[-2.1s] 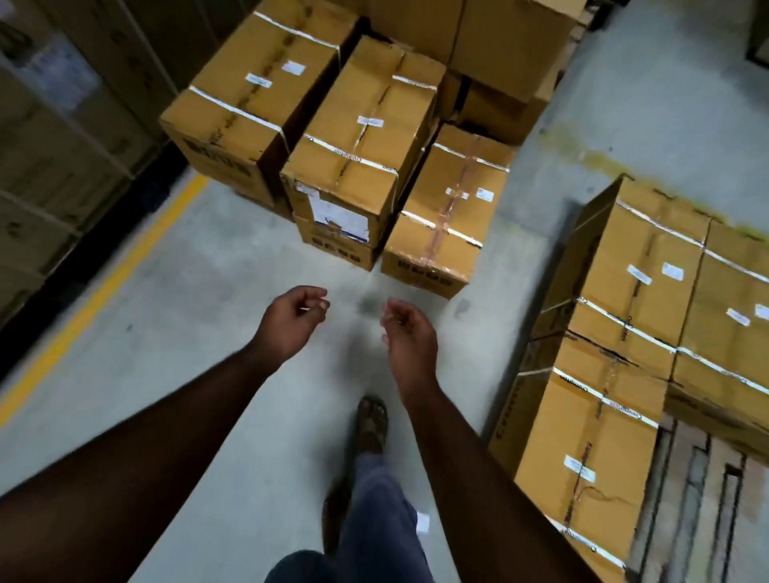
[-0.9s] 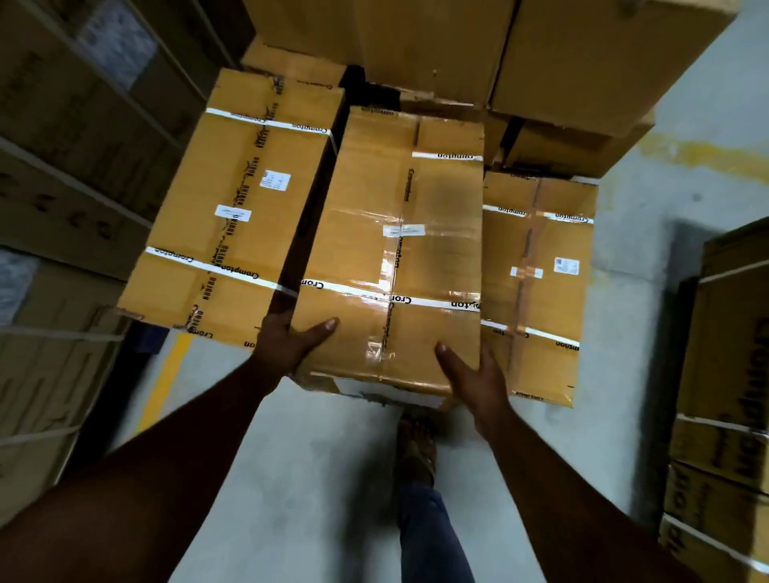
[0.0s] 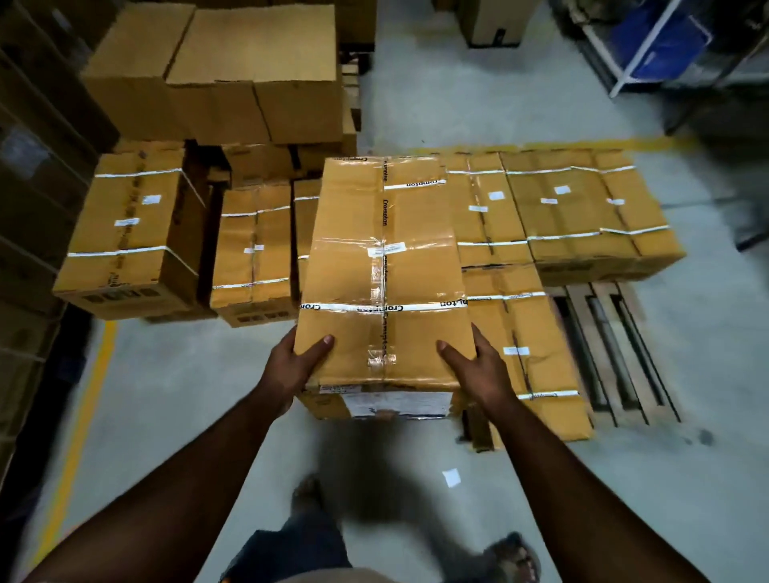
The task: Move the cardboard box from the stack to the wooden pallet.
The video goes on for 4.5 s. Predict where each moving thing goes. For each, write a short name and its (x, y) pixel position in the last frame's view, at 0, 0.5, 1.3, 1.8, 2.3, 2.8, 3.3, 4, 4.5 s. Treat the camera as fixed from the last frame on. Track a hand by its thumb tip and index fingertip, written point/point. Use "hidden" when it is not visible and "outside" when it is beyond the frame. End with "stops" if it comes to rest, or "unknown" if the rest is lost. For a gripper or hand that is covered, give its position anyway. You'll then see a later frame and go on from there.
strapped Crompton cardboard box: (383, 276) (594, 328) (657, 357) (594, 347) (584, 350) (575, 342) (577, 339) (592, 328) (592, 328)
left hand: (331, 335)/(319, 323) (609, 402)/(573, 382) (707, 416)/(664, 398) (641, 408)/(614, 386) (625, 446)/(587, 397) (603, 456)/(575, 418) (620, 435)/(586, 404) (626, 426)/(614, 406) (386, 425)/(383, 406)
right hand: (440, 341)/(461, 323) (731, 425)/(729, 399) outside/(767, 392) (689, 400)/(690, 383) (667, 438)/(674, 390) (665, 433)/(667, 390) (664, 427)/(667, 388) (678, 391)/(664, 382) (439, 367)/(424, 364)

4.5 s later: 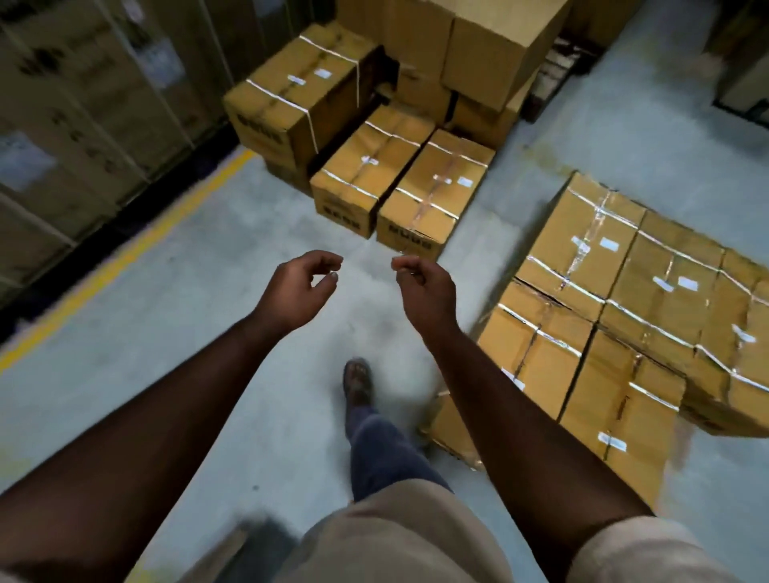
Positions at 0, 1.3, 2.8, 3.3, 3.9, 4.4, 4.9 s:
strapped Crompton cardboard box: (298, 94) (297, 74) (301, 67) (405, 237) (641, 496) outside outside
left hand: (333, 277)/(341, 264) (258, 79)/(258, 77) (214, 41)/(204, 47) (303, 218)/(310, 212) (573, 489)/(555, 449) outside outside
right hand: (403, 273)/(394, 262) (275, 94)/(302, 94) (268, 82)/(293, 82) (328, 289)/(369, 290) outside outside outside

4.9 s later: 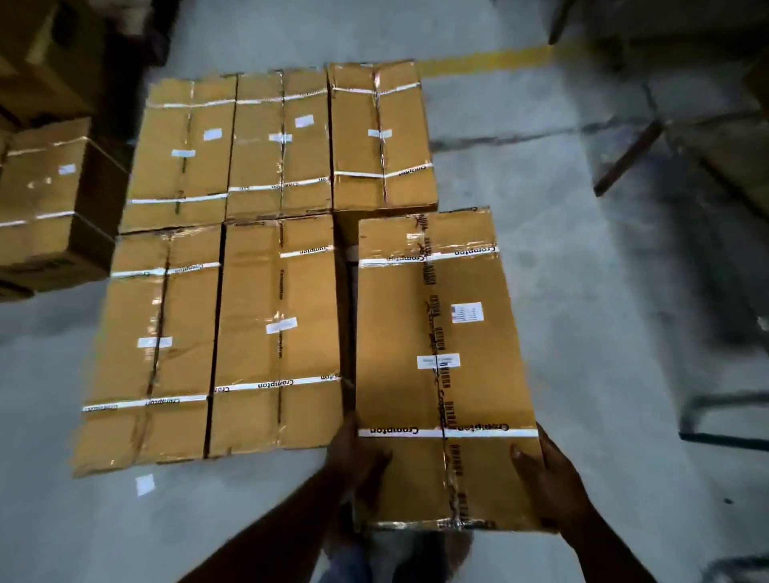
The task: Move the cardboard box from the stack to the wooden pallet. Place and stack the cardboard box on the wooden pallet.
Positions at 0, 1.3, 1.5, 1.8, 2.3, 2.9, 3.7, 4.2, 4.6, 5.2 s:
strapped Crompton cardboard box: (441, 367) (403, 323) (403, 319) (402, 318) (395, 294) stops
left hand: (393, 454)/(377, 417) (375, 449)/(353, 380) (371, 445)/(351, 383) (372, 452)/(352, 381) (314, 455)/(315, 427) outside outside outside outside outside
right hand: (512, 442)/(513, 424) (432, 450)/(462, 381) (433, 443)/(461, 377) (430, 441)/(454, 378) (367, 462)/(360, 441) outside outside outside outside outside

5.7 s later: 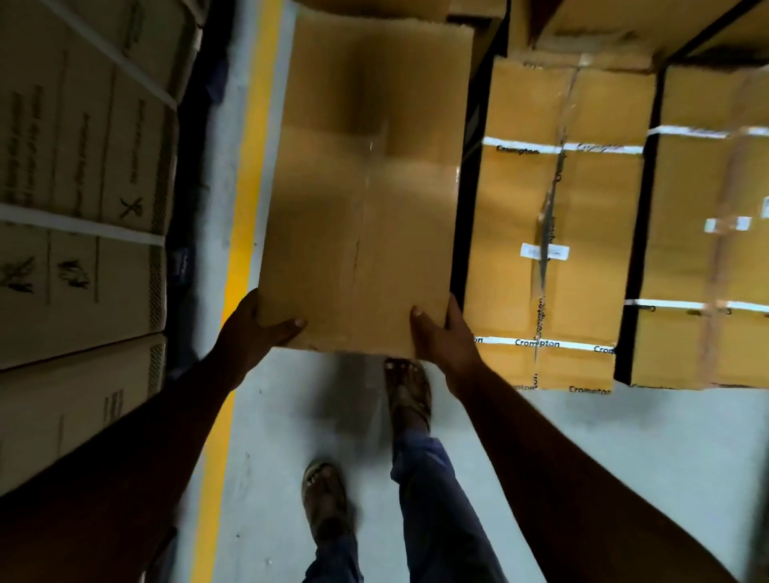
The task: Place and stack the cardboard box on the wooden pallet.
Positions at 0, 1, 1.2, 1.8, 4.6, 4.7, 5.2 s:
plain taped cardboard box: (364, 186) outside outside outside outside outside outside

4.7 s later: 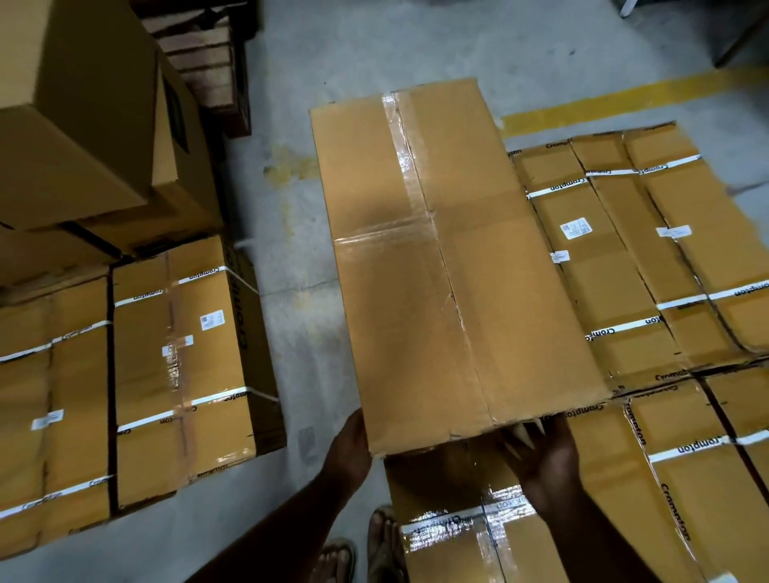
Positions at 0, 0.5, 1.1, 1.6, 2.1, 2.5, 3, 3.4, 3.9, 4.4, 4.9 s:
plain taped cardboard box: (447, 267) (451, 265) (449, 259) (444, 258) (439, 267) (421, 285) stops
strapped Crompton cardboard box: (50, 415) (50, 415) (50, 415) (50, 415) (50, 415) (50, 415) (50, 415) (50, 415) (50, 413) outside outside
left hand: (380, 429)/(386, 418) (376, 415)/(387, 409) (404, 451)/(392, 410) (409, 423)/(380, 384) (397, 442)/(362, 399) (320, 513)/(309, 462) outside outside outside/(2, 516) outside outside
right hand: (558, 409)/(535, 397) (526, 406)/(485, 397) (482, 417)/(455, 410) (569, 372)/(608, 373) (559, 396)/(591, 392) (371, 497)/(367, 492) outside outside/(20, 491) (65, 498)/(101, 479) outside outside

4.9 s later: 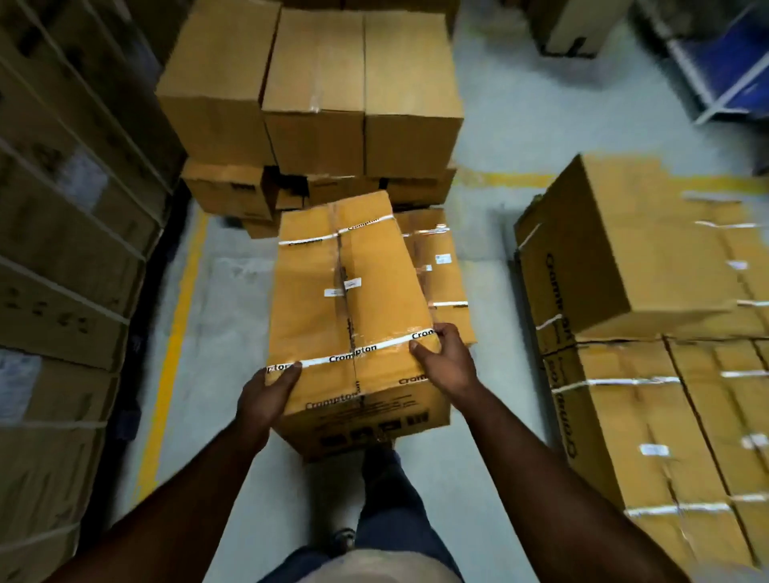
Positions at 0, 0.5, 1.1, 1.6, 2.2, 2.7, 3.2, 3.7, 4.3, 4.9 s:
strapped Crompton cardboard box: (351, 313) (479, 408) outside outside outside outside outside outside outside outside
left hand: (300, 362)/(289, 369) (404, 487)/(380, 465) outside outside outside outside (759, 327)/(742, 306) (739, 319)/(728, 293) (734, 321)/(719, 309) (749, 330)/(744, 310)
right hand: (410, 343)/(428, 332) (581, 512)/(606, 486) outside outside outside outside outside outside outside outside

